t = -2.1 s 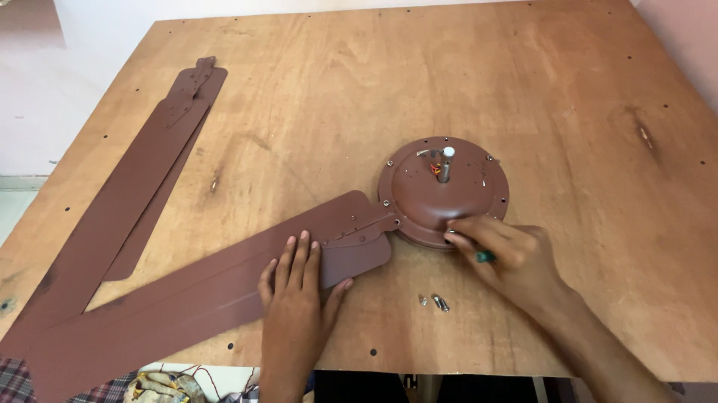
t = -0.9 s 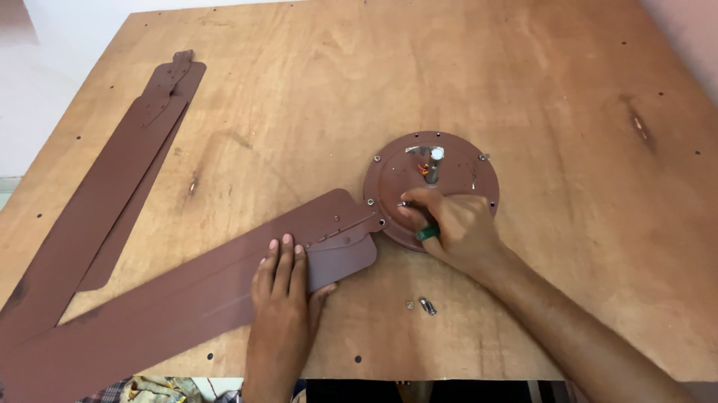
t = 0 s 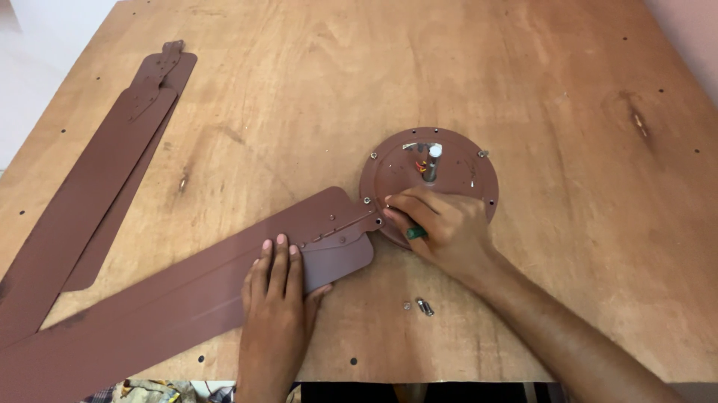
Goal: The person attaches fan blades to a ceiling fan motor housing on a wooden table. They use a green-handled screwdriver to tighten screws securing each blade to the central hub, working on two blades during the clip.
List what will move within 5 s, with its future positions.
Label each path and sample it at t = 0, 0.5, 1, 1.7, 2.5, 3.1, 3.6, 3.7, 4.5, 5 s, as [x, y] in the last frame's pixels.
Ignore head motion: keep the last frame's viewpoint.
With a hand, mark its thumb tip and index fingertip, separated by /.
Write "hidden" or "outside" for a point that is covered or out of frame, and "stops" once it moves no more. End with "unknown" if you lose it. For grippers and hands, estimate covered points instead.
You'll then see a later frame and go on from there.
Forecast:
green-handled screwdriver: [415, 233] [411, 232] [417, 233] [425, 228] [401, 239] [395, 235] [364, 222] [365, 219] [373, 231] [371, 218]
right hand: [387, 214]/[391, 202] [388, 210]/[390, 200] [390, 212]/[394, 202] [396, 207]/[402, 200] [394, 233]/[375, 208] [391, 228]/[377, 209] [380, 212]/[385, 211] [365, 213]/[395, 224] [397, 227]/[390, 219] [364, 210]/[387, 214]

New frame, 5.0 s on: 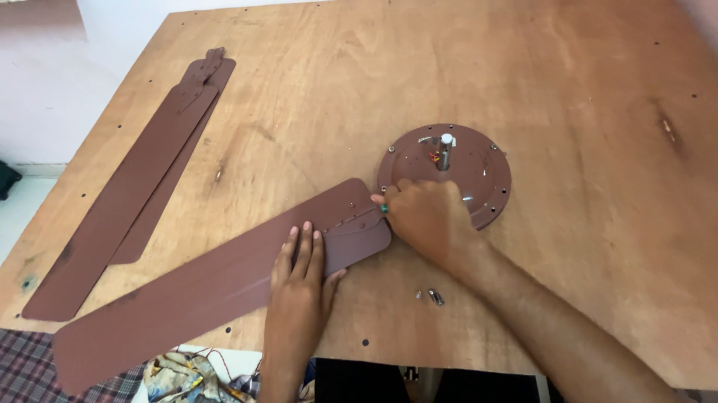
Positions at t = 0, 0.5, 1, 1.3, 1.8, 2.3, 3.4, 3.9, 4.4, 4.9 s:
green-handled screwdriver: [385, 208] [389, 208] [405, 171] [414, 170] [408, 171] [409, 172] [403, 176] stops
left hand: [342, 270]/[315, 233] [342, 270]/[314, 232] [341, 256]/[319, 227] [394, 202]/[392, 179] [395, 191]/[397, 185] [398, 192]/[400, 184] [395, 197]/[398, 185] stops
right hand: [378, 201]/[401, 206] [400, 211]/[403, 202] [394, 178]/[386, 167] [411, 171]/[405, 149] [407, 176]/[399, 153] [404, 176]/[398, 153] [405, 179]/[394, 159] [401, 182]/[392, 167] [395, 185]/[391, 170] [393, 188]/[397, 169]

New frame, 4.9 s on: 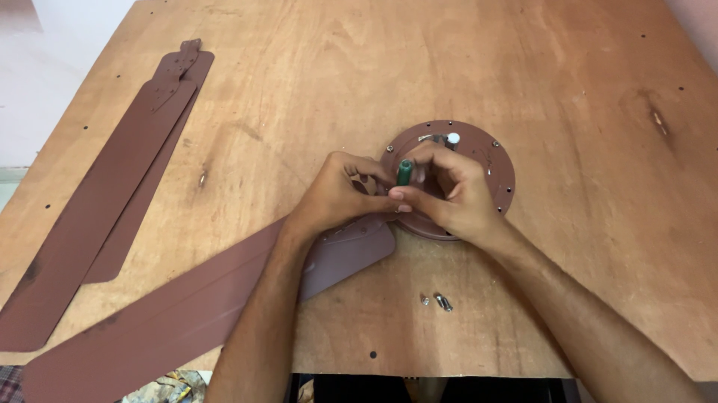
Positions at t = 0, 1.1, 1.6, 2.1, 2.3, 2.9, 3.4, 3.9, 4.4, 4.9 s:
left hand: [401, 205]/[398, 190] [401, 202]/[395, 195] [401, 213]/[386, 205] [395, 208]/[391, 199] [393, 211]/[385, 202] [395, 209]/[390, 205] stops
right hand: [396, 194]/[401, 173] [399, 193]/[389, 165] [402, 195]/[391, 175] [401, 197]/[387, 171] [403, 197]/[385, 173] [401, 197]/[389, 176] [391, 204]/[400, 194] [388, 205]/[416, 190] stops

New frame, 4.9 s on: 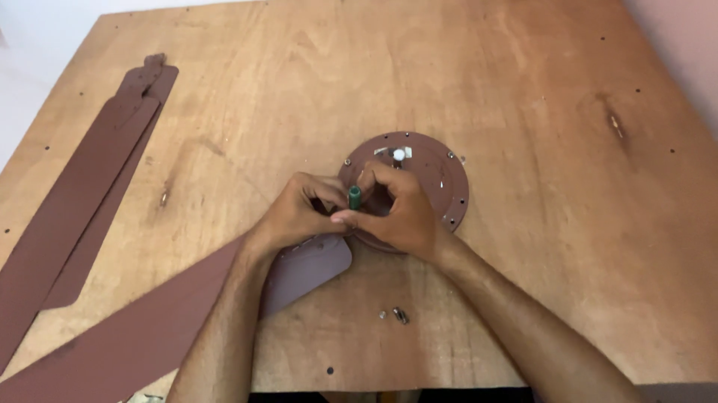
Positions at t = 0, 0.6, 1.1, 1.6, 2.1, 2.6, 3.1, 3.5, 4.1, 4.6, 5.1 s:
right hand: [339, 221]/[364, 204] [348, 222]/[335, 210] [346, 223]/[352, 207] [342, 221]/[352, 201] [335, 213]/[339, 196] [337, 210]/[341, 194] [339, 213]/[345, 200] [344, 216]/[333, 203] [339, 218]/[373, 212] [343, 216]/[332, 200] [341, 215]/[365, 207]

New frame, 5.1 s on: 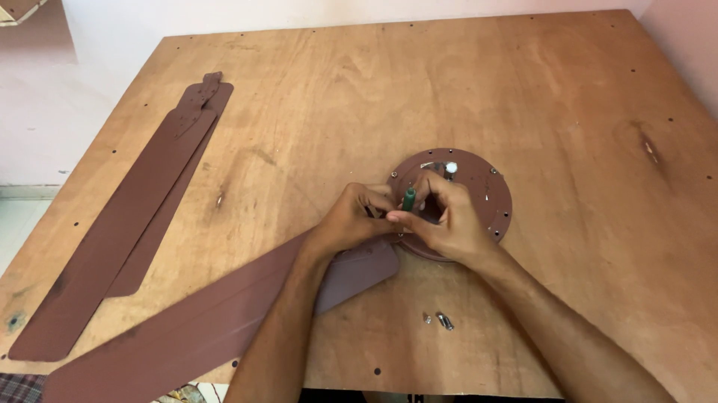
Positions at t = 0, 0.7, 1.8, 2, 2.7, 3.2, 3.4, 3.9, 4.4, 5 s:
right hand: [393, 218]/[417, 211] [406, 215]/[398, 199] [411, 213]/[391, 199] [410, 214]/[391, 199] [405, 221]/[398, 215] [397, 223]/[393, 209] [413, 207]/[391, 177] [417, 197]/[387, 186] [409, 192]/[404, 186] [408, 194]/[407, 191]

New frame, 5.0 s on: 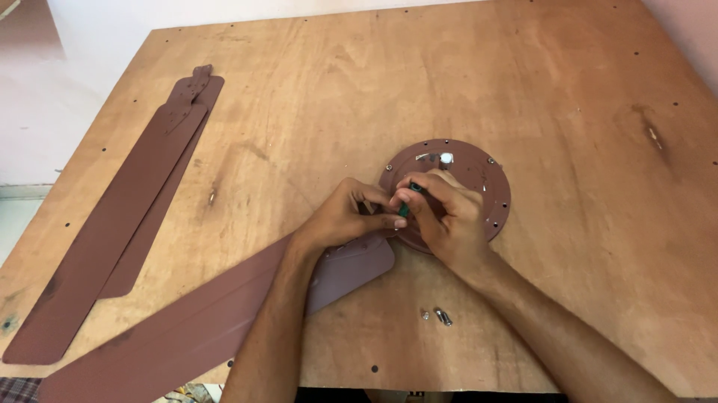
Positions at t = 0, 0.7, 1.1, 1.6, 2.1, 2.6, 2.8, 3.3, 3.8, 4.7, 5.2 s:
green-handled screwdriver: [406, 206] [405, 197] [406, 199] [405, 201] [406, 199] [405, 200] [407, 201] [407, 200] [406, 200] [401, 199] [391, 258]
left hand: [401, 224]/[404, 217] [401, 221]/[388, 218] [400, 223]/[393, 219] [404, 224]/[397, 215] [409, 225]/[388, 219] [405, 223]/[388, 220] [405, 223]/[387, 219] [405, 225]/[397, 216] [405, 224]/[391, 219] [398, 223]/[395, 219] [382, 163]/[388, 170]
right hand: [402, 190]/[401, 187] [395, 199]/[393, 189] [392, 205]/[392, 196] [394, 204]/[387, 192] [400, 203]/[387, 189] [400, 205]/[387, 192] [398, 206]/[387, 192] [397, 205]/[388, 191] [397, 205]/[386, 192] [391, 202]/[395, 194] [416, 267]/[425, 243]

